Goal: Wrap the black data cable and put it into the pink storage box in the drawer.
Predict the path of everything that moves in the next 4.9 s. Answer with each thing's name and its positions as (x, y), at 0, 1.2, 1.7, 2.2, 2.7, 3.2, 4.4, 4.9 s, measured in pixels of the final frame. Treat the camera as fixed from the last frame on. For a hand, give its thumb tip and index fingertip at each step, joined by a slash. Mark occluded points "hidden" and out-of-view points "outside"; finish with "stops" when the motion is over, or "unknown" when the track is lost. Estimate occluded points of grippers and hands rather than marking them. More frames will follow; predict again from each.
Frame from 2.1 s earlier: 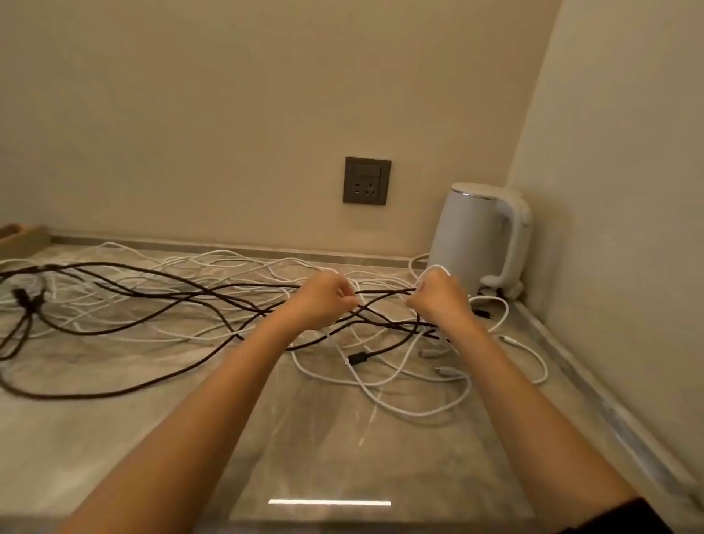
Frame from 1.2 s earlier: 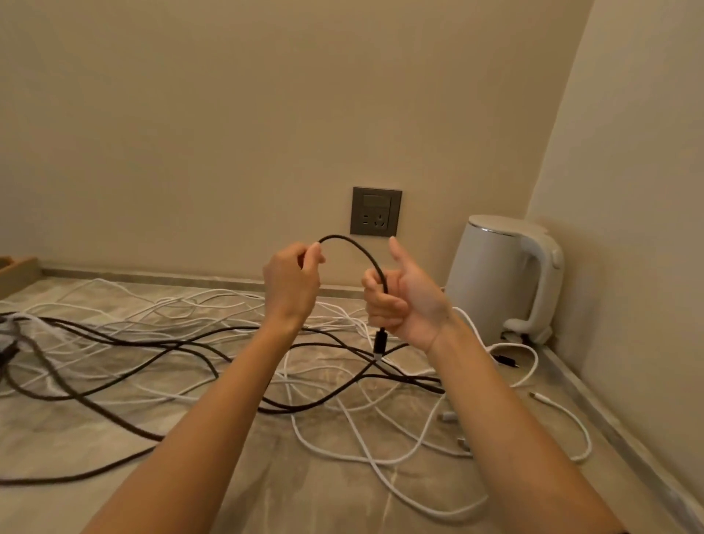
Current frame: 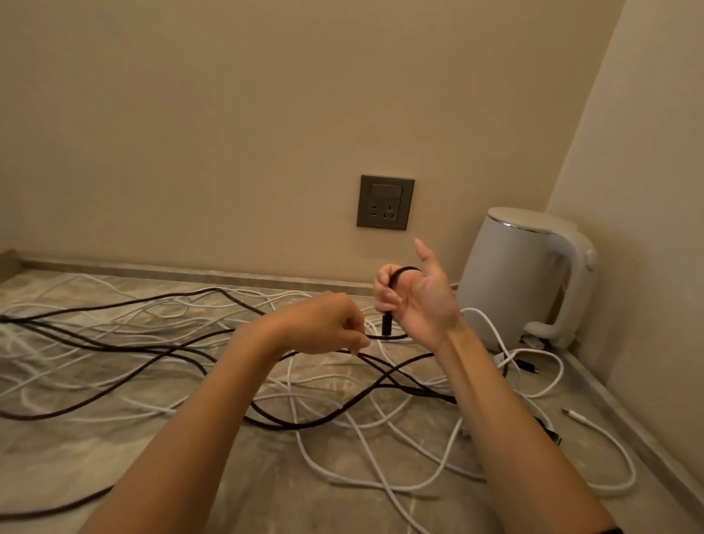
black data cable: (392, 295) (368, 276) (389, 309) (398, 314) (383, 300) (371, 291) (392, 290) (373, 293)
left hand: (373, 338)/(361, 353) (355, 251)/(347, 266) (370, 316)/(374, 334) (386, 347)/(380, 357) (370, 293)/(359, 301) (366, 263)/(351, 271) (373, 308)/(365, 319) (359, 267)/(345, 271)
right hand: (411, 240)/(385, 280) (371, 232)/(381, 294) (424, 233)/(423, 282) (439, 241)/(412, 280) (398, 241)/(361, 303) (380, 242)/(378, 306) (416, 233)/(375, 295) (385, 239)/(375, 310)

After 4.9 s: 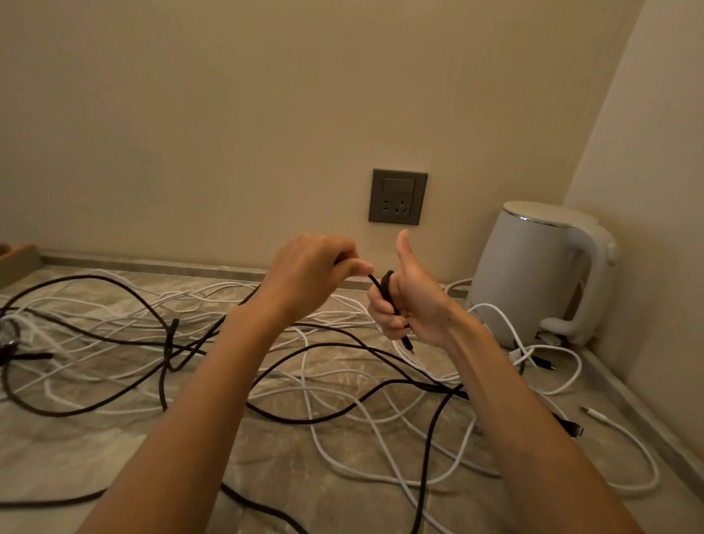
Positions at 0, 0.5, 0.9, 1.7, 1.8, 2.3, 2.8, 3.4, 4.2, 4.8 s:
black data cable: (387, 288) (383, 286) (396, 275) (394, 286) (394, 285) (365, 290) (355, 289) (370, 267) (393, 238) (383, 240)
left hand: (374, 262)/(359, 266) (378, 249)/(378, 284) (374, 244)/(374, 295) (359, 250)/(371, 301) (362, 250)/(373, 299) (354, 244)/(343, 279) (348, 244)/(344, 274) (356, 226)/(349, 235) (367, 253)/(380, 236) (362, 269)/(376, 274)
right hand: (400, 233)/(390, 305) (404, 224)/(408, 296) (420, 232)/(417, 296) (449, 251)/(404, 278) (448, 250)/(406, 280) (381, 254)/(361, 280) (368, 257)/(359, 275) (383, 243)/(373, 259) (422, 234)/(417, 237) (408, 231)/(418, 239)

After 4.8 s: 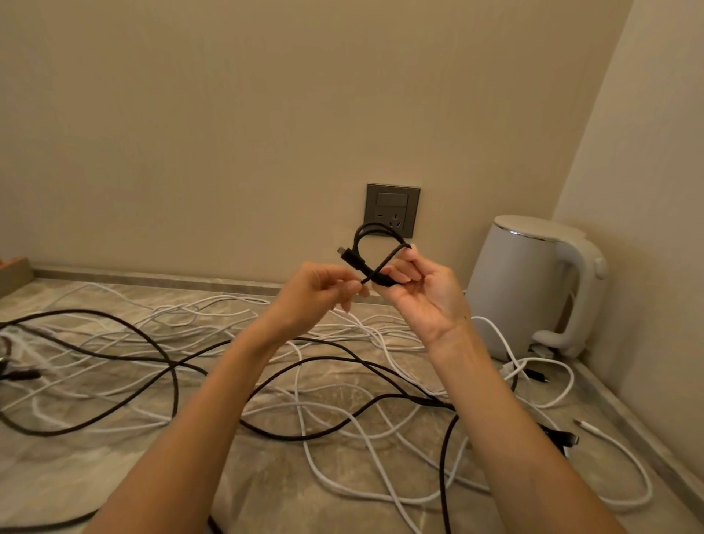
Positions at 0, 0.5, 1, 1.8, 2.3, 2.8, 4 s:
black data cable: (376, 254) (350, 321) (380, 279) (384, 253) (362, 295) (346, 311) (348, 307)
left hand: (355, 283)/(370, 288) (330, 266)/(325, 277) (366, 246)/(364, 265) (372, 280)/(376, 300) (334, 298)/(330, 311) (345, 272)/(341, 277) (363, 291)/(336, 312)
right hand: (401, 245)/(410, 254) (355, 286)/(367, 305) (385, 259)/(375, 262) (410, 242)/(419, 250) (380, 267)/(391, 286) (349, 282)/(345, 308) (353, 281)/(344, 302)

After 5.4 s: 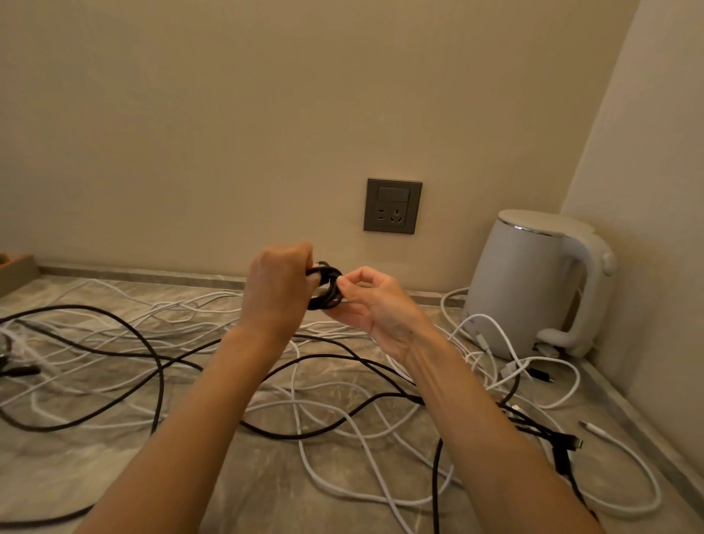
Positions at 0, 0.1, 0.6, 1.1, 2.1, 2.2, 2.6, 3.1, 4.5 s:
black data cable: (326, 286) (330, 285) (338, 290) (340, 295) (333, 291) (329, 289) (333, 289) (340, 303) (330, 311)
left hand: (309, 268)/(304, 268) (316, 266)/(310, 267) (340, 288)/(345, 285) (339, 288)/(336, 291) (316, 267)/(312, 270) (317, 272)/(313, 276) (332, 261)/(342, 283) (339, 267)/(325, 276) (319, 274)/(328, 270)
right hand: (335, 283)/(340, 284) (338, 280)/(337, 279) (346, 284)/(343, 279) (348, 287)/(345, 285) (339, 295)/(332, 288) (336, 295)/(330, 288) (347, 290)/(334, 267) (349, 298)/(334, 290) (344, 299)/(341, 287)

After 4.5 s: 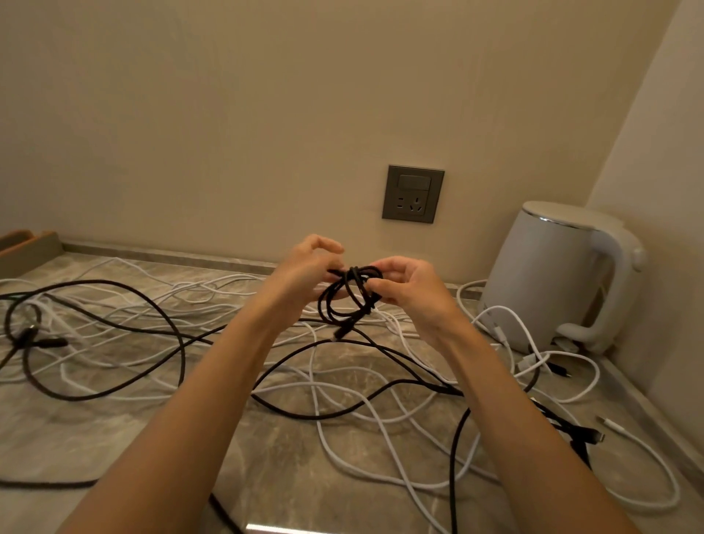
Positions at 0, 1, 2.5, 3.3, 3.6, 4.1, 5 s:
black data cable: (350, 296) (366, 298) (374, 284) (379, 272) (378, 271) (379, 261) (371, 272)
left hand: (340, 259)/(350, 256) (350, 271)/(348, 283) (342, 265)/(345, 279) (383, 281)/(365, 259) (365, 268)/(364, 276) (364, 272)/(360, 269) (377, 264)/(366, 234)
right hand: (364, 285)/(362, 273) (364, 284)/(364, 270) (385, 278)/(383, 298) (387, 281)/(378, 292) (380, 282)/(368, 289) (381, 273)/(368, 281) (377, 269)/(371, 282)

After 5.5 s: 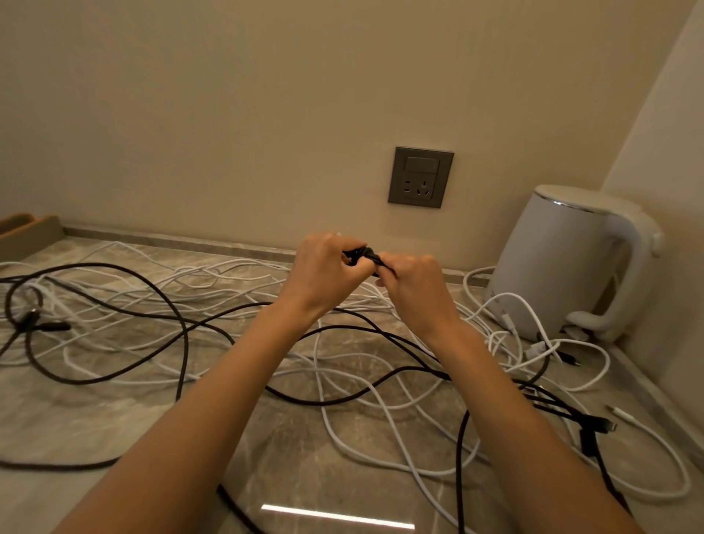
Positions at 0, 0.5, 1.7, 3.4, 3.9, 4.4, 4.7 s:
black data cable: (364, 259) (360, 258) (367, 269) outside hidden outside outside
left hand: (370, 254)/(359, 265) (362, 255)/(361, 260) (352, 269)/(350, 274) outside unknown
right hand: (374, 257)/(371, 267) (370, 263)/(370, 266) (389, 255)/(376, 260) (17, 414)/outside unknown

